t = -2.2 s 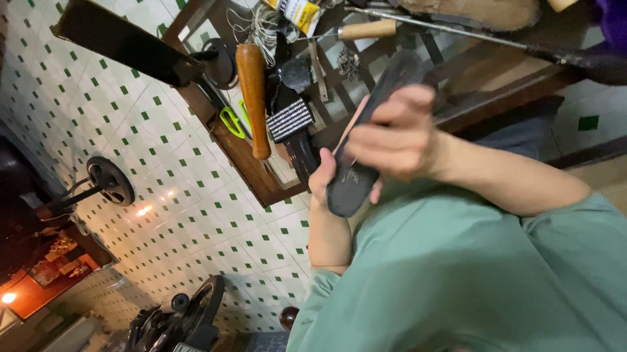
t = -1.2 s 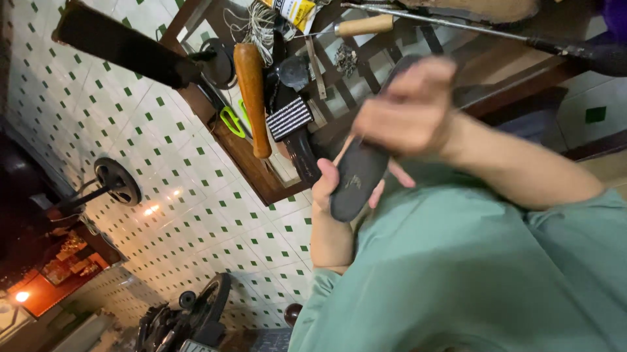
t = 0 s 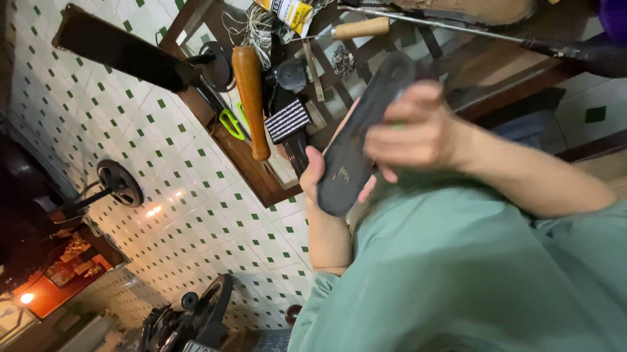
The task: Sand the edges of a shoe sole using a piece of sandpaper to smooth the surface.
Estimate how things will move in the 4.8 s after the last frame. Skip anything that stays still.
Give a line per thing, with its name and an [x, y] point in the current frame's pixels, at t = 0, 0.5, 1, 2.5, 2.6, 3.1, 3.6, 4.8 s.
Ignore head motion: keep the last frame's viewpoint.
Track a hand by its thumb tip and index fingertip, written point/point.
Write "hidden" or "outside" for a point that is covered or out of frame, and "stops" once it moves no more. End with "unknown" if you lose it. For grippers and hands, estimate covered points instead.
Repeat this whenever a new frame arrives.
black shoe sole: [360, 134] [360, 130] [360, 130] [363, 132] [365, 133] [370, 138] [372, 135] [351, 144]
reddish-brown sandpaper piece: [390, 110] [393, 112] [395, 103] [371, 104] [360, 133] [364, 127] [366, 124] [403, 92]
left hand: [308, 147]/[360, 103] [296, 142]/[359, 108] [305, 150]/[368, 118] [318, 145]/[373, 119] [318, 143]/[374, 114] [319, 146]/[376, 120] [326, 154]/[372, 105] [295, 176]/[340, 123]
right hand: [381, 156]/[373, 139] [376, 157]/[377, 144] [382, 132]/[381, 127] [378, 111]/[368, 112] [377, 132]/[368, 118] [381, 160]/[364, 128] [383, 167]/[365, 130] [417, 133]/[408, 139]

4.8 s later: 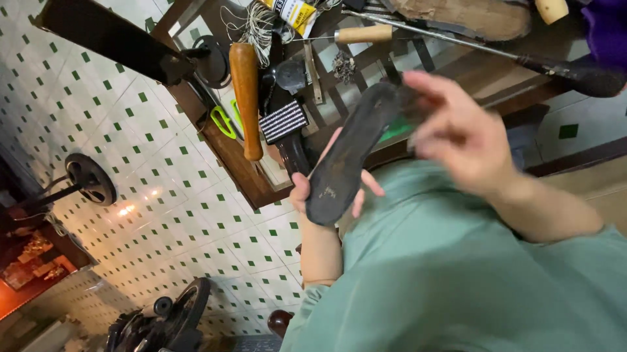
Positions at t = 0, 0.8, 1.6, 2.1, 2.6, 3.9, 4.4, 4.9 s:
black shoe sole: [354, 152] [379, 143] [374, 108] [369, 142] [360, 162] [363, 162] [361, 171] [358, 169]
reddish-brown sandpaper piece: [411, 103] [381, 88] [410, 72] [406, 85] [360, 143] [377, 119] [379, 88] [362, 105]
left hand: [296, 180]/[343, 130] [367, 131]/[360, 150] [383, 138]/[359, 93] [338, 129]/[383, 110] [343, 137]/[379, 130] [357, 142]/[371, 124] [359, 153]/[367, 132] [355, 153]/[364, 141]
right hand: [424, 143]/[413, 149] [382, 96]/[385, 94] [392, 50]/[401, 52] [391, 70]/[399, 69] [371, 155]/[366, 136] [382, 106]/[375, 112] [388, 81]/[385, 86] [389, 100]/[378, 97]

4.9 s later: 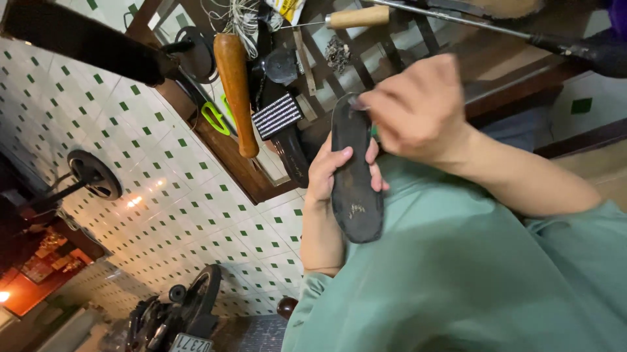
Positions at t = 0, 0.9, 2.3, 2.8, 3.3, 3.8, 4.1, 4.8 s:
black shoe sole: [356, 167] [350, 173] [369, 170] [355, 168] [358, 184] [353, 181] [353, 172] [355, 153]
reddish-brown sandpaper piece: [357, 103] hidden [330, 140] [355, 104] [373, 92] [356, 130] [372, 83] [361, 134]
left hand: [351, 151]/[361, 137] [347, 161]/[359, 152] [325, 150]/[351, 102] [318, 145]/[341, 100] [331, 144]/[371, 146] [324, 136]/[374, 143] [310, 134]/[385, 135] [325, 106]/[358, 131]
right hand: [385, 96]/[373, 93] [376, 118]/[379, 124] [344, 116]/[339, 127] [352, 130]/[356, 102] [360, 163]/[352, 129] [369, 211]/[348, 177] [360, 176]/[357, 145] [349, 172]/[356, 153]

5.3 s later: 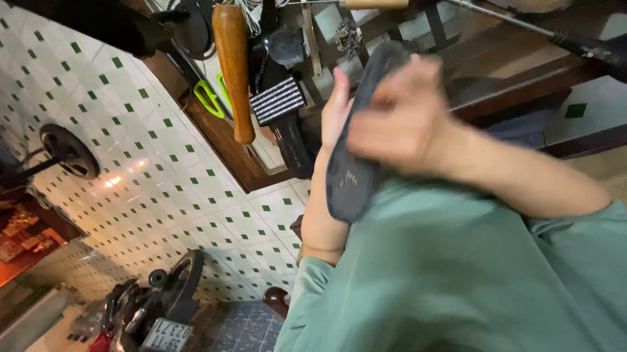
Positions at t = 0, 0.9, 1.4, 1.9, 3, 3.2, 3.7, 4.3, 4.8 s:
black shoe sole: [361, 132] [385, 109] [398, 100] [392, 107] [382, 116] [378, 108] [370, 108] [386, 103] [396, 85]
reddish-brown sandpaper piece: [379, 123] [378, 120] [393, 117] [445, 69] [413, 65] [397, 81] [374, 96] [446, 53] [404, 72]
left hand: [341, 63]/[387, 79] [371, 39]/[431, 51] [389, 45]/[433, 36] [405, 41]/[457, 43] [355, 80]/[410, 78] [353, 74]/[409, 70] [338, 59]/[407, 80] [348, 95]/[423, 71] [358, 125]/[404, 55]
right hand: [361, 116]/[368, 134] [366, 129]/[358, 134] [387, 122]/[387, 121] [415, 120]/[410, 96] [427, 76]/[416, 80] [403, 109]/[395, 87] [387, 113]/[380, 83] [475, 44]/[444, 46] [428, 68]/[412, 62]

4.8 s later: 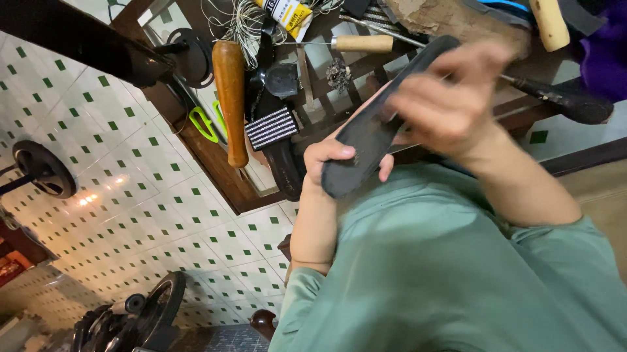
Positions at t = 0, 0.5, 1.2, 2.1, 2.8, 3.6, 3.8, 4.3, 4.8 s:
black shoe sole: [382, 117] [397, 127] [388, 123] [400, 123] [415, 120] [408, 119] [399, 122] [402, 124] [419, 120]
reddish-brown sandpaper piece: [390, 108] [403, 102] [389, 119] [399, 114] [386, 133] [386, 141] [399, 126] [425, 99] [405, 132]
left hand: [349, 153]/[389, 90] [368, 159]/[408, 107] [356, 161]/[397, 87] [369, 166]/[409, 101] [376, 172]/[415, 112] [366, 168]/[412, 95] [363, 171]/[408, 96] [378, 162]/[423, 96] [377, 160]/[425, 101]
right hand: [411, 106]/[396, 99] [419, 106]/[403, 96] [402, 117]/[387, 106] [414, 121]/[389, 115] [416, 134]/[393, 118] [416, 134]/[394, 117] [429, 133]/[404, 113] [430, 130]/[427, 100] [422, 139]/[414, 117]

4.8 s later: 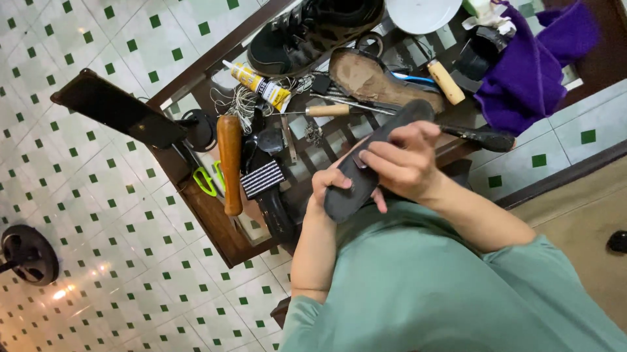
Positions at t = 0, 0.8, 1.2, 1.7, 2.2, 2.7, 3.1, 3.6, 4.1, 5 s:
black shoe sole: [375, 156] [371, 159] [373, 148] [369, 149] [366, 154] [369, 159] [374, 149] [354, 151] [357, 145] [353, 139]
reddish-brown sandpaper piece: [362, 160] [377, 141] [352, 167] [350, 163] [359, 156] [369, 136] [351, 173] [392, 124] [364, 149] [370, 141]
left hand: [348, 190]/[378, 143] [353, 191]/[379, 129] [353, 185]/[378, 126] [349, 190]/[375, 131] [354, 187]/[375, 130] [351, 193]/[379, 134] [349, 193]/[377, 135] [312, 149]/[360, 125] [319, 146]/[353, 133] [314, 136]/[348, 115]
right hand: [373, 162]/[367, 150] [381, 187]/[372, 147] [369, 166]/[355, 159] [368, 154]/[353, 152] [370, 165]/[360, 154] [372, 153]/[369, 144] [370, 161]/[357, 161] [395, 114]/[389, 117] [363, 149]/[358, 151] [363, 167]/[356, 172]

